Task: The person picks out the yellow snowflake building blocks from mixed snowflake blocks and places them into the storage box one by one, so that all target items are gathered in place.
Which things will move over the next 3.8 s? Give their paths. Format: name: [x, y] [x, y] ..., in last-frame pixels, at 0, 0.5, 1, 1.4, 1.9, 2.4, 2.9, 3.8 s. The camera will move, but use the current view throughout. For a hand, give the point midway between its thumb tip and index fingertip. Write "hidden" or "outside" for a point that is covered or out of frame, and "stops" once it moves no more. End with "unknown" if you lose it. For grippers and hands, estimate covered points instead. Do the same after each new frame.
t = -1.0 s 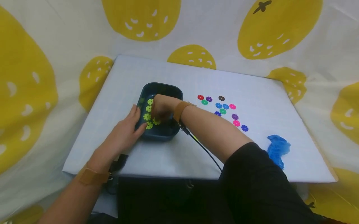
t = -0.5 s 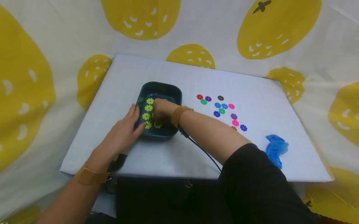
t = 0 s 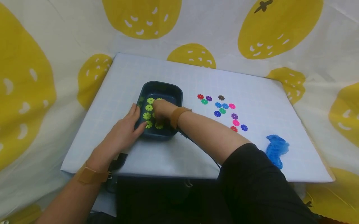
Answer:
yellow snowflake block: [197, 137] [197, 137] [197, 137] [197, 137] hidden hidden hidden [199, 90]
right hand: [154, 118] [159, 110] [192, 123] [191, 132] [187, 140] [189, 137] [198, 111] [196, 85]

